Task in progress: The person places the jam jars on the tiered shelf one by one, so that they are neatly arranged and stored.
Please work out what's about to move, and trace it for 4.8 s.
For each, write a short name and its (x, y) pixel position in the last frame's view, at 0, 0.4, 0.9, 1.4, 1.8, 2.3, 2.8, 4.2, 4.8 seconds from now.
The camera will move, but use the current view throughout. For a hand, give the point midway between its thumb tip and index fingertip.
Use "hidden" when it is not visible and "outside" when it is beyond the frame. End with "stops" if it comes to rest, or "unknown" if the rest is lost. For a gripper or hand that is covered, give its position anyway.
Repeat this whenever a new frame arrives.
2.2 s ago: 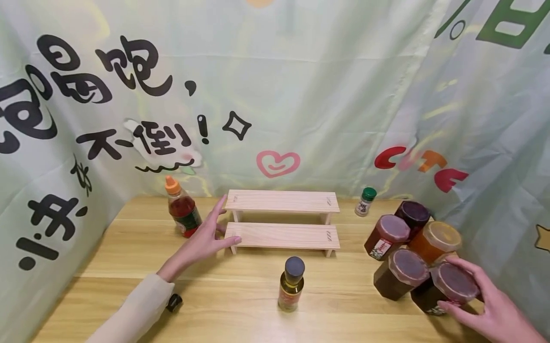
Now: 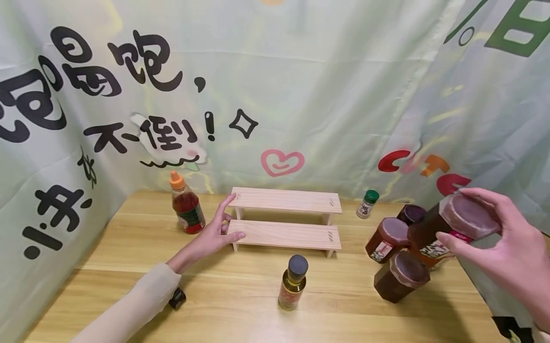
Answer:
dark jam jar with pink label: (451, 227) (404, 212) (350, 202) (311, 190) (294, 186) (278, 183) (272, 182) stops
right hand: (458, 213) (409, 202) (349, 193) (310, 181) (293, 176) (277, 172) (272, 172) (308, 173) (352, 191)

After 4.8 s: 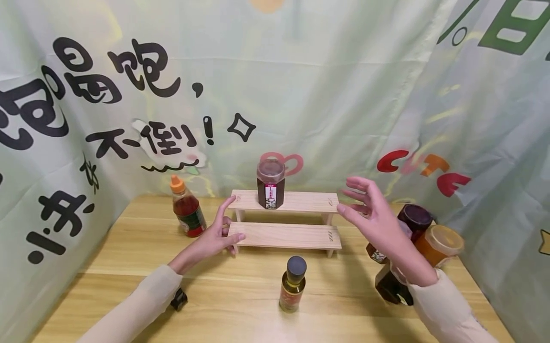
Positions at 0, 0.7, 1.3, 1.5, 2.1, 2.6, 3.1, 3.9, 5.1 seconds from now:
dark brown jam jar: (393, 284) (393, 284) (393, 284) (393, 284) (401, 276) (400, 278) (394, 275) (367, 248) (326, 197)
right hand: (348, 192) (398, 225) (416, 256) (417, 263) (410, 269) (409, 270) (400, 268) (374, 239) (332, 187)

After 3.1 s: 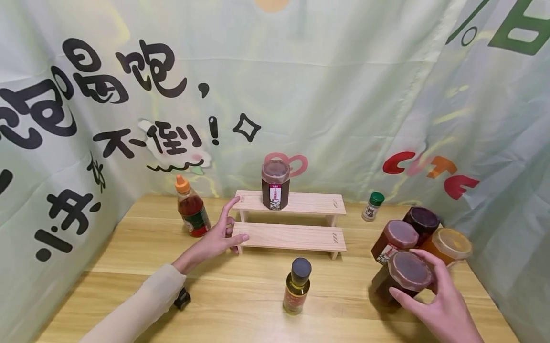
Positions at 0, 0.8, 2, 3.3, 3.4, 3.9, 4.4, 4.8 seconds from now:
dark brown jam jar: (401, 278) (374, 250) (332, 198) (316, 187) stops
right hand: (407, 271) (380, 241) (337, 188) (319, 177) (319, 177) (331, 182) (366, 198) (398, 210)

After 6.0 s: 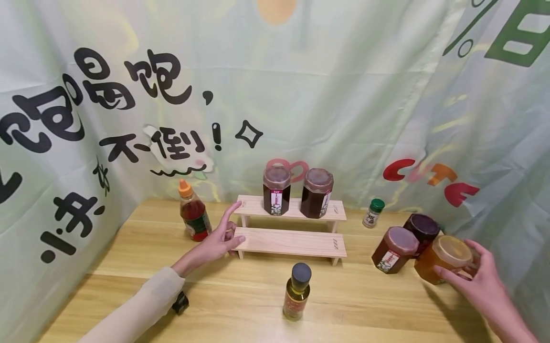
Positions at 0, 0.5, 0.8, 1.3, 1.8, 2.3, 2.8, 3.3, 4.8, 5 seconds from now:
orange jam jar: (443, 259) (444, 259) (444, 259) (446, 265) (456, 262) (459, 249) (402, 237) (346, 229) (275, 232) (272, 229)
right hand: (461, 253) (455, 251) (456, 251) (457, 251) (476, 250) (481, 235) (418, 226) (356, 219) (281, 225) (278, 224)

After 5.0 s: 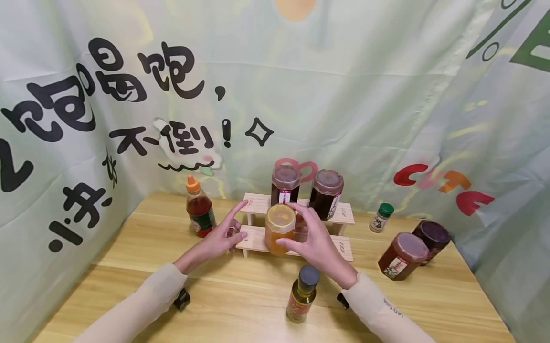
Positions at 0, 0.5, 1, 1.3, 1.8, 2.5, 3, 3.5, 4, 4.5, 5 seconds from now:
orange jam jar: (279, 230) (273, 226) (266, 224) stops
right hand: (286, 224) (284, 235) (277, 236) (278, 236) (292, 235) (334, 243) (377, 251) (421, 249) (428, 255) (417, 255) (414, 250)

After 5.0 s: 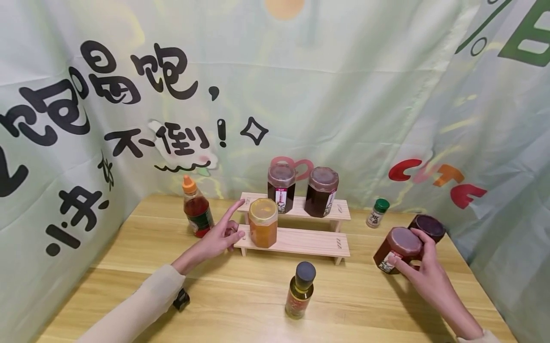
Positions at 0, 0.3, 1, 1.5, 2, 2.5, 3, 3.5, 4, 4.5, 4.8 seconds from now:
red jam jar: (397, 251) (395, 252) (387, 252) (377, 247) (345, 239) (319, 235) (305, 233) (299, 230) stops
right hand: (409, 245) (407, 246) (401, 246) (390, 239) (354, 233) (326, 228) (312, 228) (306, 225) (309, 228) (311, 230) (316, 230)

